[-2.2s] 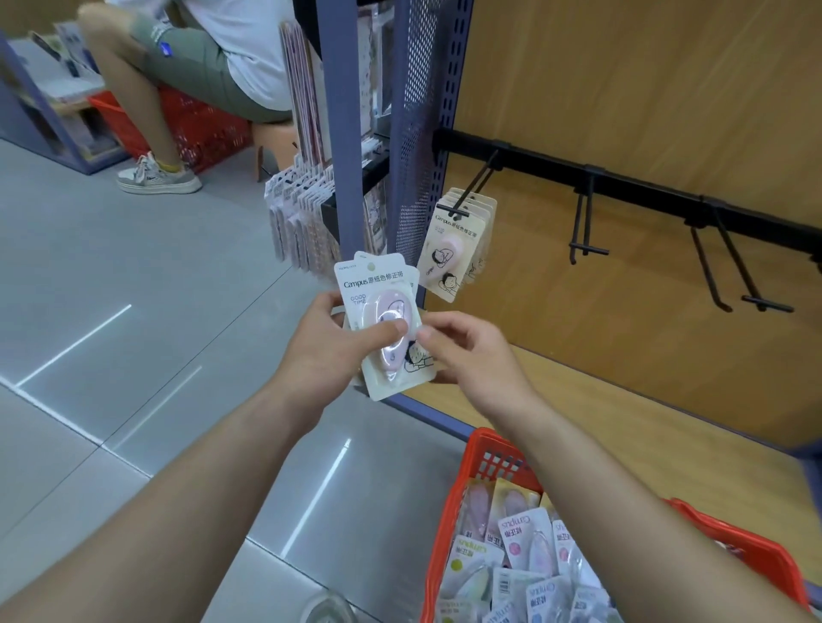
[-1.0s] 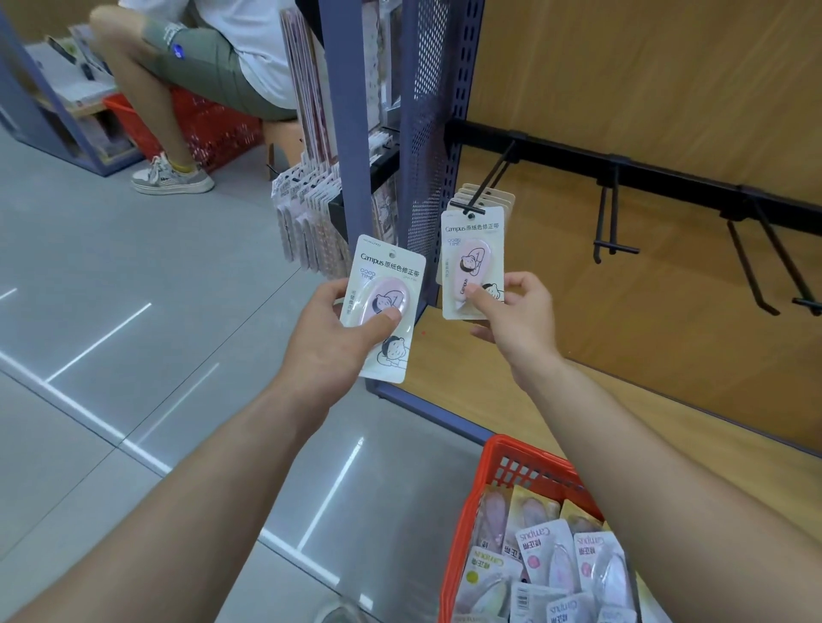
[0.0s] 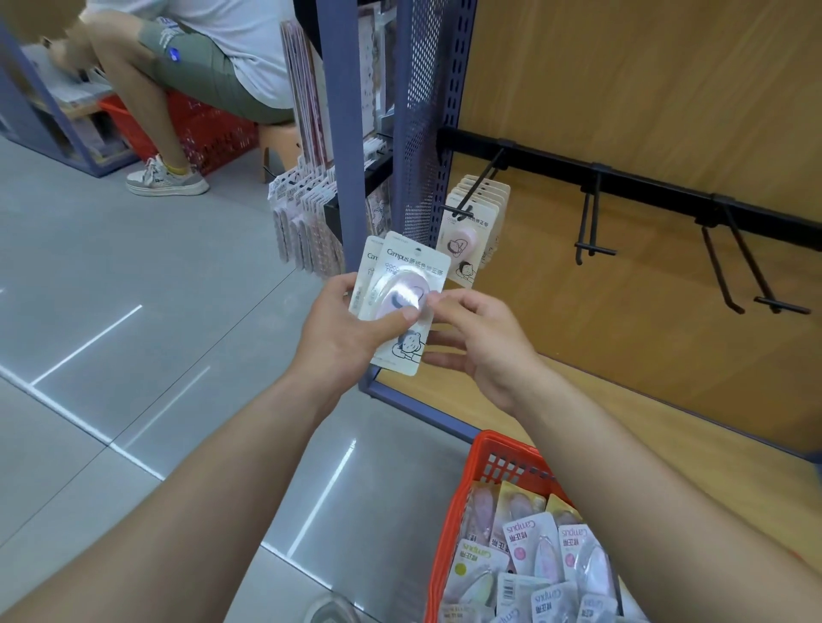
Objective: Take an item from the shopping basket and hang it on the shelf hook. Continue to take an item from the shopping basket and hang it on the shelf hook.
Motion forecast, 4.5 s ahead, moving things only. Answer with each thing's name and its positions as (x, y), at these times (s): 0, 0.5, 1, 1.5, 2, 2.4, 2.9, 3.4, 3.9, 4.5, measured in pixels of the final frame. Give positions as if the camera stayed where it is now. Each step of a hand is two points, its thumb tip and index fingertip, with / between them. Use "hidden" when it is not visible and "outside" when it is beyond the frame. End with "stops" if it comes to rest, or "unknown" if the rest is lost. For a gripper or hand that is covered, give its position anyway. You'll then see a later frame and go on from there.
cream cartoon correction tape pack: (402, 302) (468, 285) (456, 262) (465, 250) (465, 250) (465, 250) (465, 250) hidden hidden hidden
cream cartoon correction tape pack: (367, 280) (372, 303) (379, 303) (405, 281) (437, 259) (433, 255) (447, 245) (457, 246) stops
pink correction tape pack: (534, 548) (534, 548) (534, 548) (534, 548) (534, 548) (534, 548) (534, 548) (534, 548) (540, 545) (550, 530)
pink correction tape pack: (587, 561) (587, 561) (587, 561) (587, 561) (587, 561) (587, 561) (587, 561) (587, 561) (590, 559) (609, 553)
left hand: (418, 310)/(378, 280) (372, 306)/(361, 285) (378, 306)/(367, 287) (406, 292)/(398, 270) (432, 262)/(439, 237) (425, 256)/(429, 232) (449, 246)/(416, 240) (534, 517)/(510, 477) (550, 564)/(513, 508) (549, 531)/(547, 506)
right hand: (427, 298)/(420, 309) (471, 281)/(485, 275) (459, 260)/(474, 258) (475, 277)/(496, 271) (502, 341)/(514, 328) (504, 341)/(517, 331) (528, 363)/(541, 352) (623, 527)/(640, 518) (610, 574)/(613, 533) (620, 556)/(635, 530)

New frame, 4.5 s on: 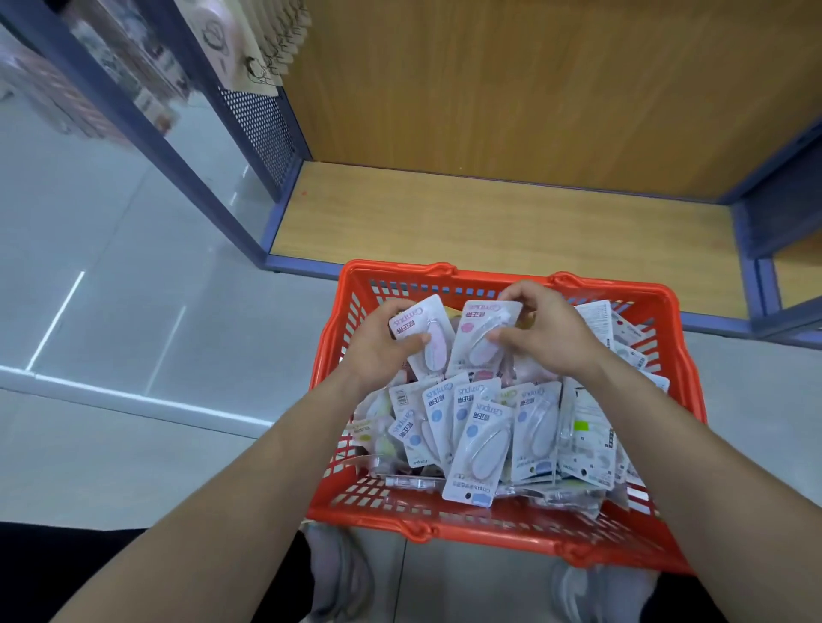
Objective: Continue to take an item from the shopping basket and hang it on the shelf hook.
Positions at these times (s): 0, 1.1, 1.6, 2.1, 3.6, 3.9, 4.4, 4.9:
pink correction tape pack: (426, 335) (417, 320) (457, 382) (408, 389) (396, 340) (388, 337) (377, 332) (451, 368)
pink correction tape pack: (482, 338) (473, 314) (470, 313) (429, 345) (401, 292) (396, 288) (428, 263) (485, 308)
blue correction tape pack: (479, 452) (479, 452) (479, 452) (484, 448) (488, 366) (489, 352) (589, 346) (538, 388)
blue correction tape pack: (473, 401) (473, 401) (473, 401) (473, 401) (486, 330) (477, 322) (514, 301) (508, 344)
left hand: (424, 336)/(420, 315) (424, 326)/(393, 287) (494, 414)/(455, 341) (423, 406)/(414, 364) (419, 346)/(409, 317) (410, 341)/(397, 314) (404, 346)/(401, 307) (480, 376)/(466, 333)
right hand: (492, 337)/(500, 309) (451, 337)/(464, 301) (451, 348)/(478, 297) (491, 435)/(493, 378) (494, 373)/(504, 313) (490, 360)/(500, 327) (606, 369)/(608, 322) (555, 409)/(556, 374)

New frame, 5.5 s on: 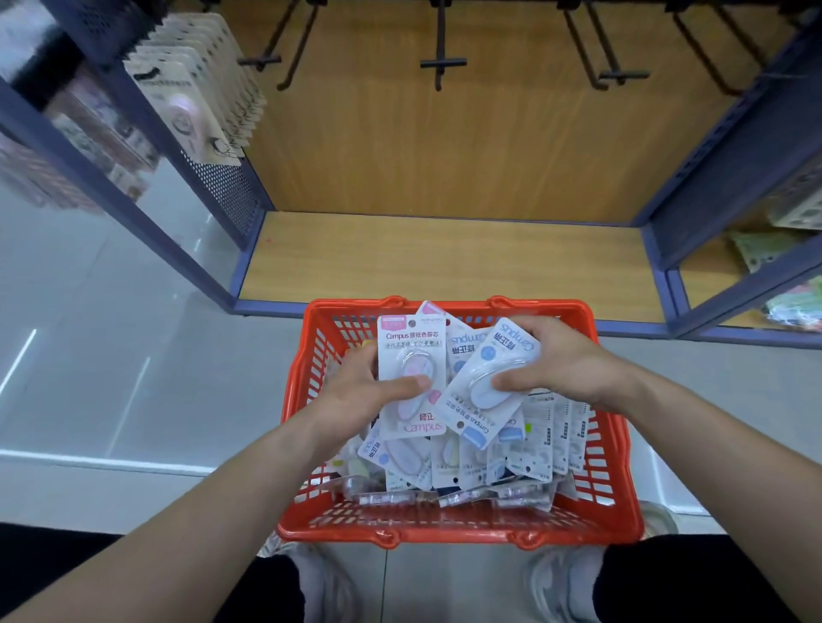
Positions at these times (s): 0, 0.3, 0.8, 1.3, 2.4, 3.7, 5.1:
pink correction tape pack: (412, 375) (414, 376) (397, 349) (396, 352) (389, 358) (401, 361) (384, 303)
pink correction tape pack: (444, 322) (439, 318) (429, 309) (422, 294) (439, 297) hidden hidden
blue correction tape pack: (488, 383) (481, 380) (476, 370) (474, 363) (503, 422) (508, 387) (446, 337)
blue correction tape pack: (465, 352) (459, 347) (428, 356) (426, 355) (428, 403) (460, 423) (484, 391)
left hand: (431, 384)/(421, 351) (449, 372)/(431, 350) (417, 353)/(414, 333) (419, 339)/(417, 325) (413, 343)/(411, 327) (419, 373)/(414, 332) (419, 323)/(405, 298)
right hand: (493, 385)/(487, 354) (493, 383)/(481, 347) (489, 368)/(491, 330) (479, 341)/(475, 300) (481, 382)/(468, 338) (491, 345)/(507, 294) (476, 346)/(497, 293)

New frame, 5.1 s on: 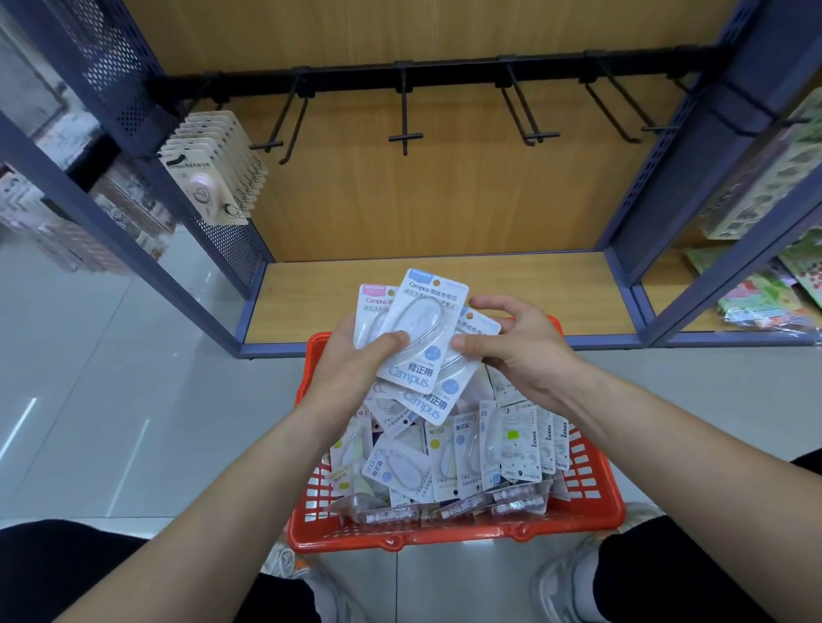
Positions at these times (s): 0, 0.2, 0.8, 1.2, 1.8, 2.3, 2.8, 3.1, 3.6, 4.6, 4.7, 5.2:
pink correction tape pack: (374, 321) (360, 306) (266, 278) (163, 255) (146, 258) (174, 235) (206, 256) (201, 259) (191, 253) (301, 251) (331, 250) (408, 198)
pink correction tape pack: hidden hidden hidden hidden hidden hidden hidden (242, 239) (229, 227) (257, 232) (272, 247) (312, 236)
blue correction tape pack: (417, 330) (407, 319) (322, 293) (226, 265) (211, 268) (237, 244) (274, 239) (304, 207) (303, 203) (301, 177) stops
blue correction tape pack: (452, 372) (455, 349) (381, 328) (281, 214) (260, 197) (214, 143) (214, 143) (214, 143) (214, 143) hidden hidden hidden
left hand: (403, 335)/(391, 316) (392, 326)/(383, 306) (305, 301)/(302, 281) (199, 272)/(193, 254) (184, 274)/(172, 251) (211, 251)/(192, 226) (213, 246)/(211, 230) (202, 250)/(187, 228) (190, 243)/(173, 221) (271, 240)/(250, 216) (270, 245)/(255, 220) (305, 238)/(293, 220)
right hand: (451, 350)/(467, 307) (463, 335)/(466, 306) (395, 321)/(393, 287) (325, 211)/(325, 216) (302, 200)/(306, 204) (298, 233)/(297, 234) (269, 241)/(277, 243) (295, 212)/(306, 203) (295, 208)/(306, 204) (307, 239)/(308, 239) (337, 236)/(338, 230) (413, 186)/(407, 183)

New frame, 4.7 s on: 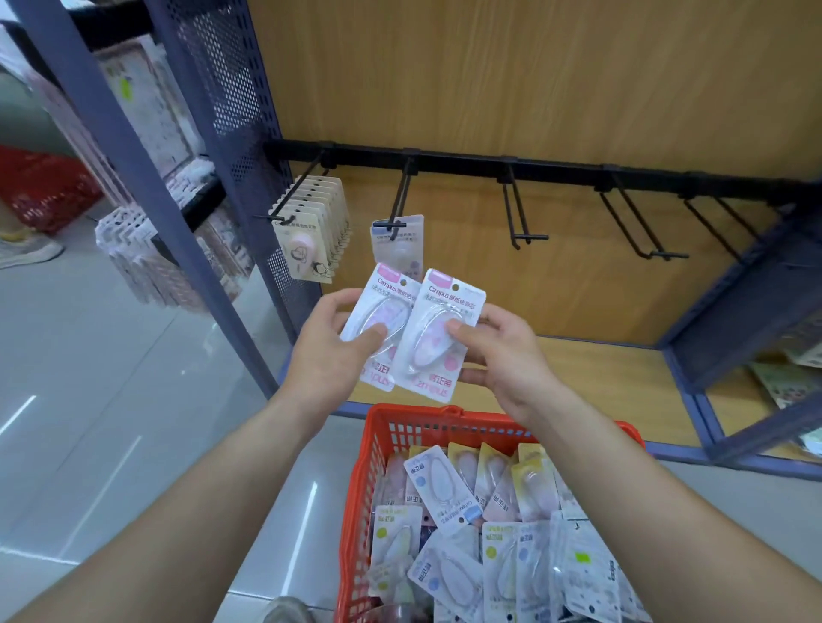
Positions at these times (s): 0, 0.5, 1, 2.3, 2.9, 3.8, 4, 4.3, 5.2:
pink correction tape pack: (437, 335) (512, 289) (515, 262) hidden hidden hidden hidden hidden hidden
pink correction tape pack: (379, 324) (419, 317) (437, 315) (507, 279) (510, 269) stops
yellow correction tape pack: (536, 488) (536, 488) (536, 488) (536, 488) (536, 488) (535, 473) (516, 468) (481, 462) (444, 466)
cream cartoon correction tape pack: (581, 479) (581, 479) (581, 479) (581, 479) (581, 479) (567, 492) (550, 483) (519, 487) (491, 487)
left hand: (381, 324)/(369, 296) (415, 320)/(403, 299) (436, 324)/(417, 304) (459, 328)/(449, 311) (515, 522)/(501, 487) (543, 484)/(519, 457) (524, 463)/(503, 449) (492, 439)/(464, 444) (467, 491)/(451, 457)
right hand: (448, 324)/(448, 317) (521, 280)/(515, 275) (520, 283)/(536, 280) (518, 280)/(523, 276) (604, 485)/(610, 471) (571, 480)/(569, 470) (542, 485)/(543, 472) (505, 479)/(517, 459) (492, 505)/(494, 464)

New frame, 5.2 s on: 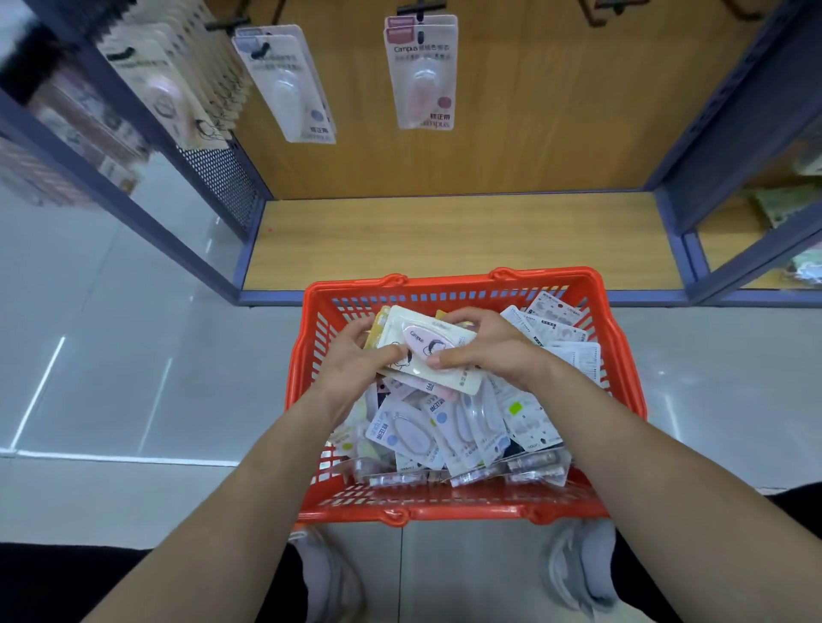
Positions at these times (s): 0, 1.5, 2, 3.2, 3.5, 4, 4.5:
yellow correction tape pack: (379, 334) (408, 409) (379, 418) (422, 402) (408, 391) (428, 400) (425, 400)
cream cartoon correction tape pack: (430, 348) (406, 360) (377, 364) (418, 352) (396, 343) (419, 353) (421, 350)
bunch of blue correction tape packs: (460, 426) (470, 418) (452, 421) (479, 346) (485, 345) (472, 337) (472, 329)
left hand: (405, 354)/(389, 324) (420, 376)/(392, 348) (398, 384)/(371, 356) (438, 368)/(405, 342) (417, 358)/(385, 332) (437, 368)/(406, 346) (440, 365)/(409, 343)
right hand: (425, 363)/(435, 326) (469, 420)/(480, 383) (438, 434)/(462, 420) (476, 353)/(492, 324) (492, 351)/(497, 312) (461, 348)/(478, 327) (474, 339)/(483, 323)

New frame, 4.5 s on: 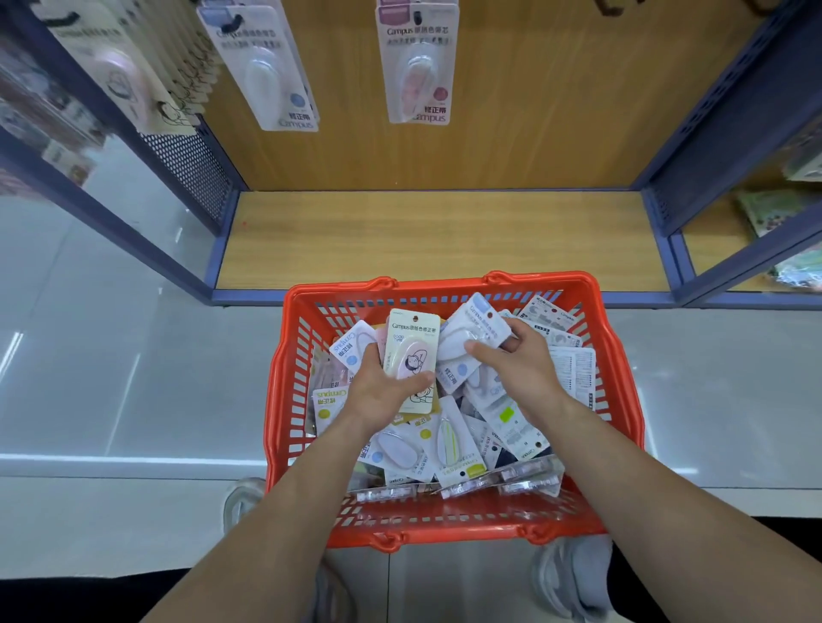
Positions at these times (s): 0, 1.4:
bunch of blue correction tape packs: (467, 339) (472, 357)
left hand: (432, 375)/(399, 350) (439, 366)/(416, 349)
right hand: (467, 347)/(476, 330) (477, 353)/(486, 345)

